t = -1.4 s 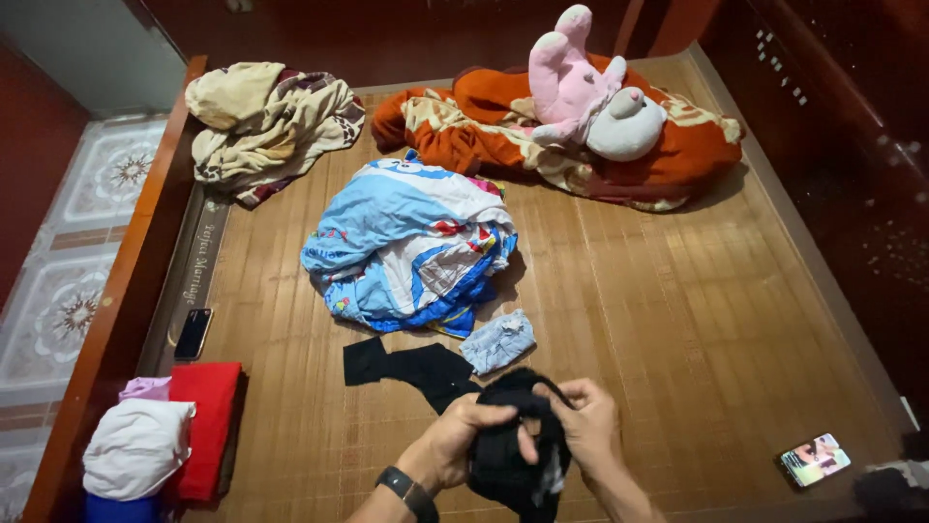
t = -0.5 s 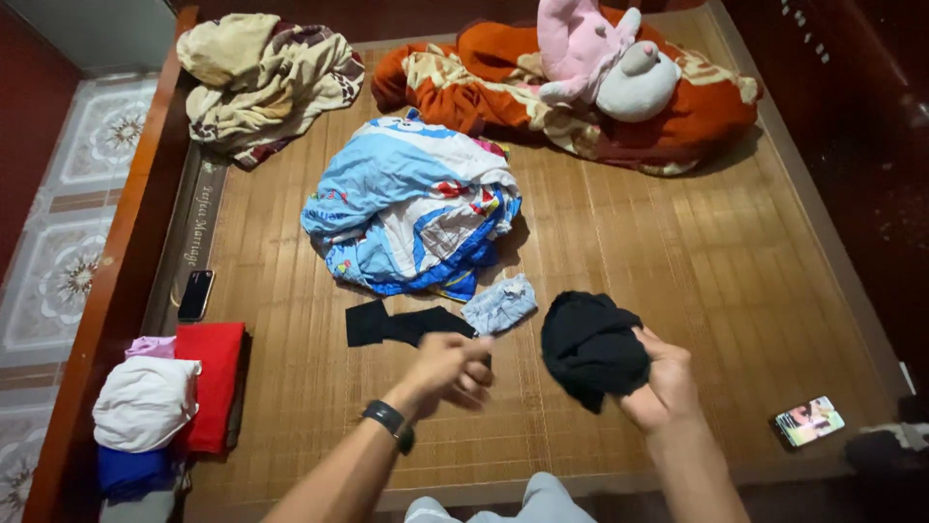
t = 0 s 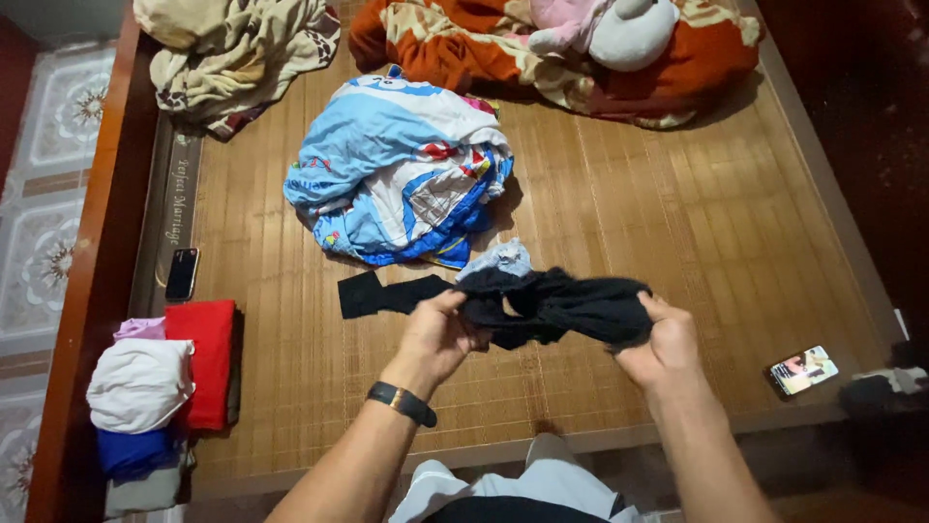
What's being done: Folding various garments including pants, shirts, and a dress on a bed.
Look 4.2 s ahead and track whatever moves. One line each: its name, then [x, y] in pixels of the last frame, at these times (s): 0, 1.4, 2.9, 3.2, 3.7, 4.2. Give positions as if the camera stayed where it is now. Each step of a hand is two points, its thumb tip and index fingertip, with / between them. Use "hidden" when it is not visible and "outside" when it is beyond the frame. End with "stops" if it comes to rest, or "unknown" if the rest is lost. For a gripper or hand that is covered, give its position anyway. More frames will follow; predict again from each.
black pants with white trim: [552, 308] [475, 362] [512, 327] [513, 329] [496, 323] [486, 314]
left hand: [464, 293]/[485, 288] [473, 297]/[509, 322] [495, 328]/[489, 322] [438, 307]/[439, 304] [417, 313]/[423, 303] [469, 319]/[475, 289]
right hand: [642, 290]/[617, 278] [514, 328]/[503, 351] [552, 312]/[564, 281] [582, 323]/[586, 297] [567, 323]/[569, 311] [517, 321]/[506, 294]

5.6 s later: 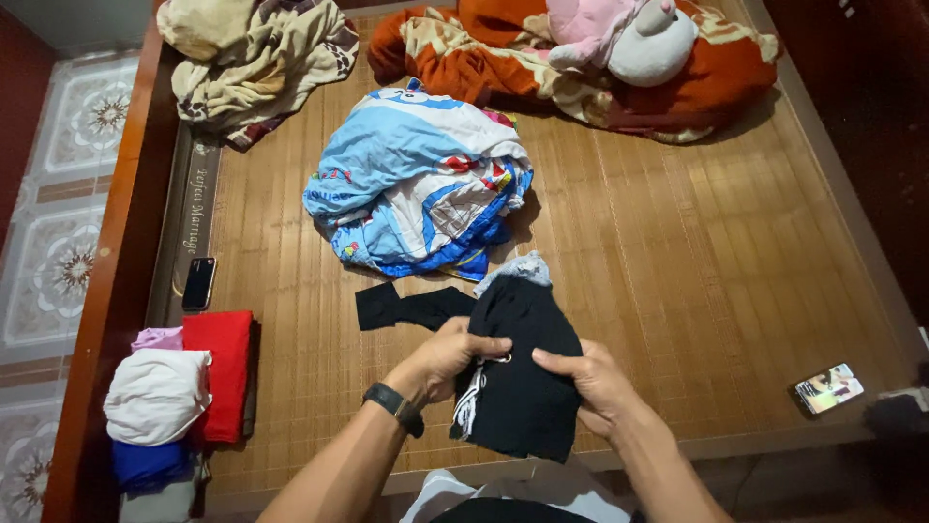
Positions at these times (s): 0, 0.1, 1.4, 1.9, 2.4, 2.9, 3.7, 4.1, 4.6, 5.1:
black pants with white trim: [520, 370] [516, 385] [515, 372] [526, 362] [514, 342] [514, 343] [515, 345] [517, 339] [520, 297] [524, 300]
left hand: [507, 347]/[512, 341] [502, 359]/[507, 356] [481, 353]/[507, 323] [503, 334]/[512, 335] [495, 331]/[498, 322] [501, 351]/[502, 329] [502, 349]/[499, 332] [506, 344]/[503, 329] [513, 301]/[500, 292] [515, 303]/[505, 305]
right hand: [537, 356]/[527, 347] [533, 368]/[526, 357] [539, 371]/[541, 322] [546, 350]/[550, 315] [512, 356]/[515, 350] [514, 355]/[516, 356] [514, 356]/[514, 353] [525, 347]/[525, 340] [535, 301]/[538, 286] [535, 299]/[534, 291]

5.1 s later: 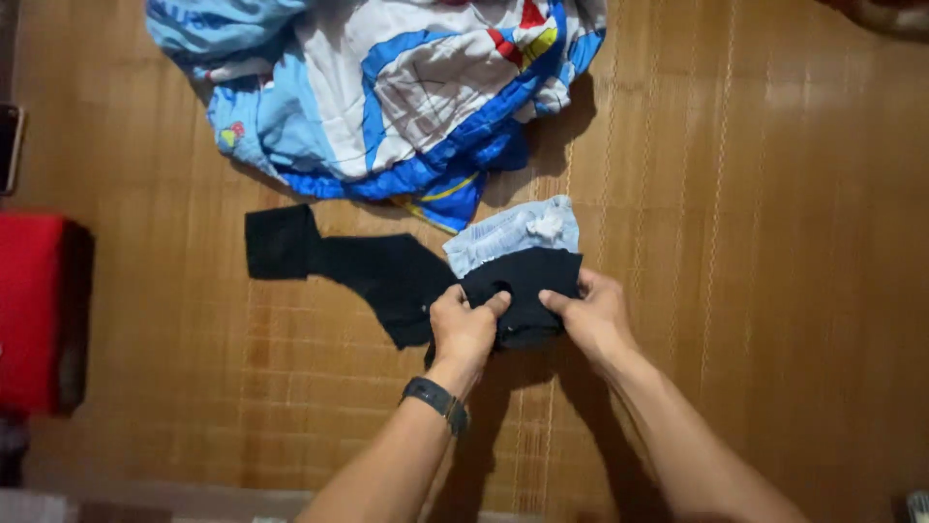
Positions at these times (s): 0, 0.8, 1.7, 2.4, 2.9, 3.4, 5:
black pants with white trim: [523, 295] [518, 260] [519, 258] [535, 300] [429, 321] outside hidden
small light blue garment: [514, 234] [518, 226] [517, 228] [534, 263] [420, 273] outside hidden
black leggings with gold emblem: [370, 272] [370, 272] [370, 272] [370, 272] [370, 272] [370, 272] [433, 279]
left hand: [506, 300]/[489, 295] [506, 277]/[454, 231] [507, 280]/[447, 230] [509, 302]/[482, 269] [394, 335]/[363, 308] outside [345, 334]/[344, 331]
right hand: [542, 297]/[545, 280] [516, 264]/[563, 224] [512, 263]/[570, 221] [537, 302]/[563, 271] [455, 311]/[469, 265] outside [472, 339]/[500, 335]

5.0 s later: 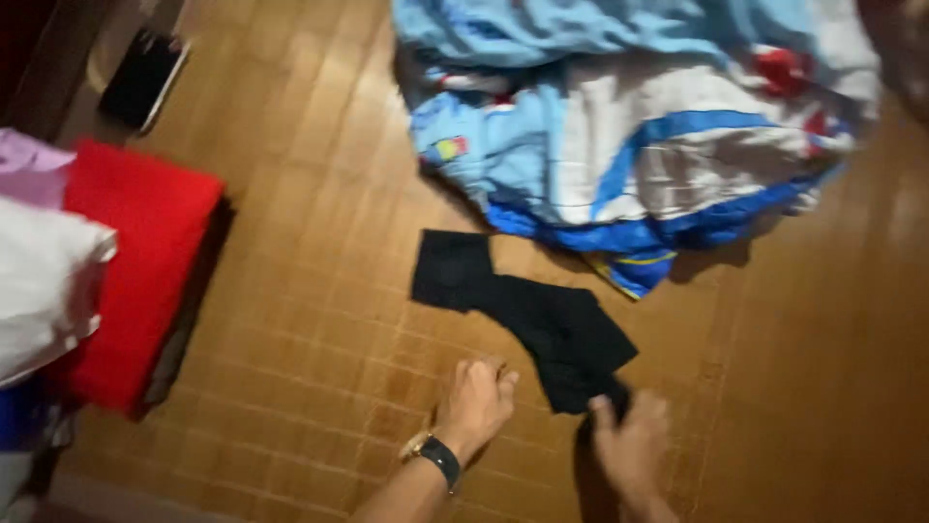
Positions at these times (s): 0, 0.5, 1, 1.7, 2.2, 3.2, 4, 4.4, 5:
black leggings with gold emblem: [544, 323] [570, 380] outside hidden hidden hidden hidden hidden hidden
left hand: [509, 374]/[501, 368] [631, 449]/[628, 440] unknown
right hand: [602, 399]/[633, 401] [685, 467]/[660, 455] outside unknown

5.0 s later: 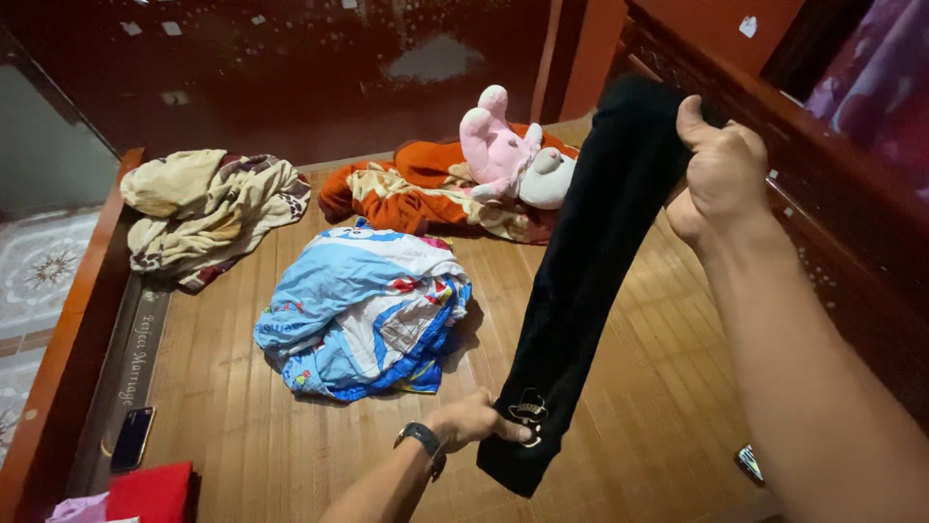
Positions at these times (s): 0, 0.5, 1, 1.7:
black leggings with gold emblem: [588, 276] [556, 284] [542, 296] [517, 315]
left hand: [525, 435]/[527, 423] [512, 366]/[517, 369] [507, 380]/[514, 361] [505, 390]/[507, 381]
right hand: [690, 92]/[663, 113] [644, 140]/[629, 162] [619, 152]/[598, 167] [566, 199]/[558, 192]

